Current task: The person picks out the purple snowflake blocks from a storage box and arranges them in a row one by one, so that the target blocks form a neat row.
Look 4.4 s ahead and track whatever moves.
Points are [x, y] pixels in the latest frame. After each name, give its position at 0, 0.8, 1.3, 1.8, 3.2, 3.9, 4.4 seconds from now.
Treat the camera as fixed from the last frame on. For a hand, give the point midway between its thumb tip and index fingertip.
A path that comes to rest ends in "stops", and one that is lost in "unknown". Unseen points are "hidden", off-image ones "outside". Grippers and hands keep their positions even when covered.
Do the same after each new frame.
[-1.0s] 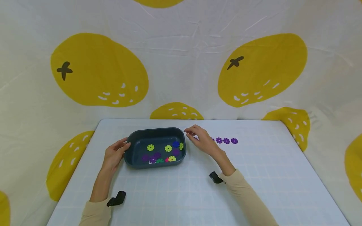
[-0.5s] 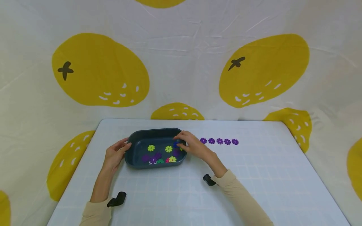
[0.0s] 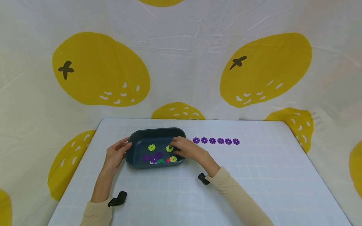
purple snowflake block: hidden hidden [173, 152] [171, 150] [188, 137] [200, 136] [213, 135]
right hand: [171, 152] [173, 156] [172, 157] [168, 153] [188, 138] [201, 136] [214, 135]

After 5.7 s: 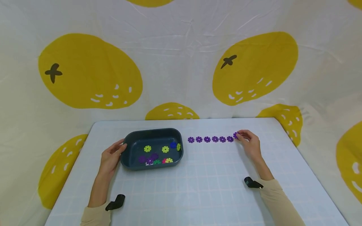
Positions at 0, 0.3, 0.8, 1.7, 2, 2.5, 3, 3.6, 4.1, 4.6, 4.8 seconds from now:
right hand: [239, 134] [240, 135] [240, 137] [239, 137] [241, 135] [230, 134] [216, 133] [195, 133] [180, 135] [165, 141] [160, 144]

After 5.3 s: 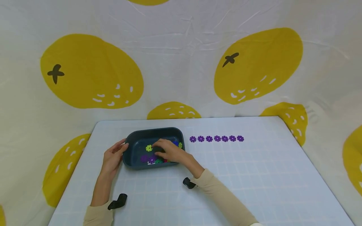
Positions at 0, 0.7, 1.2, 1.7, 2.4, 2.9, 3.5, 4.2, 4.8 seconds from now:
purple snowflake block: [151, 161] [151, 161] [151, 161] [152, 150] [163, 143] [172, 137] [188, 132] [208, 129] [220, 129]
right hand: [152, 152] [149, 161] [149, 164] [148, 155] [160, 145] [170, 139] [187, 131] [208, 129] [221, 129]

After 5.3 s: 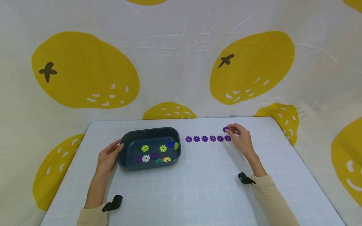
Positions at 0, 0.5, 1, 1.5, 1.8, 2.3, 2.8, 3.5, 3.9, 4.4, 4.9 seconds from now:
purple snowflake block: [226, 130] [238, 133] [244, 138] stops
right hand: [227, 130] [240, 133] [246, 136] [246, 137] [245, 136] [246, 136] [240, 135] [223, 133] [211, 133] [196, 131] [180, 133]

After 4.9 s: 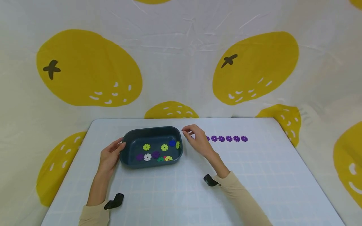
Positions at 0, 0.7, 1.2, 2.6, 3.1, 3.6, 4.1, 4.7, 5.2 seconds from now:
purple snowflake block: [156, 154] [156, 154] [156, 154] [156, 148] [163, 140] [175, 134] [185, 134] [197, 132] [210, 131]
right hand: [182, 132] [163, 141] [155, 148] [153, 149] [161, 142] [175, 136] [186, 135] [198, 133] [211, 133]

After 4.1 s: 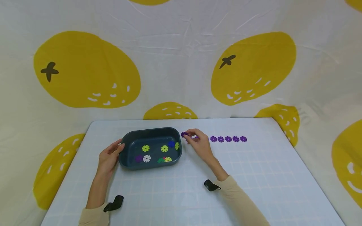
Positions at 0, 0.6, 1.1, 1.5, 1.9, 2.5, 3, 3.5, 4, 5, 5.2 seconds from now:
purple snowflake block: [184, 134] [196, 133] [209, 132] [220, 133] [228, 133] [242, 134] [248, 135] [251, 135] stops
right hand: [185, 136] [197, 134] [210, 133] [221, 133] [230, 134] [245, 134] [251, 134] [255, 134] [255, 136] stops

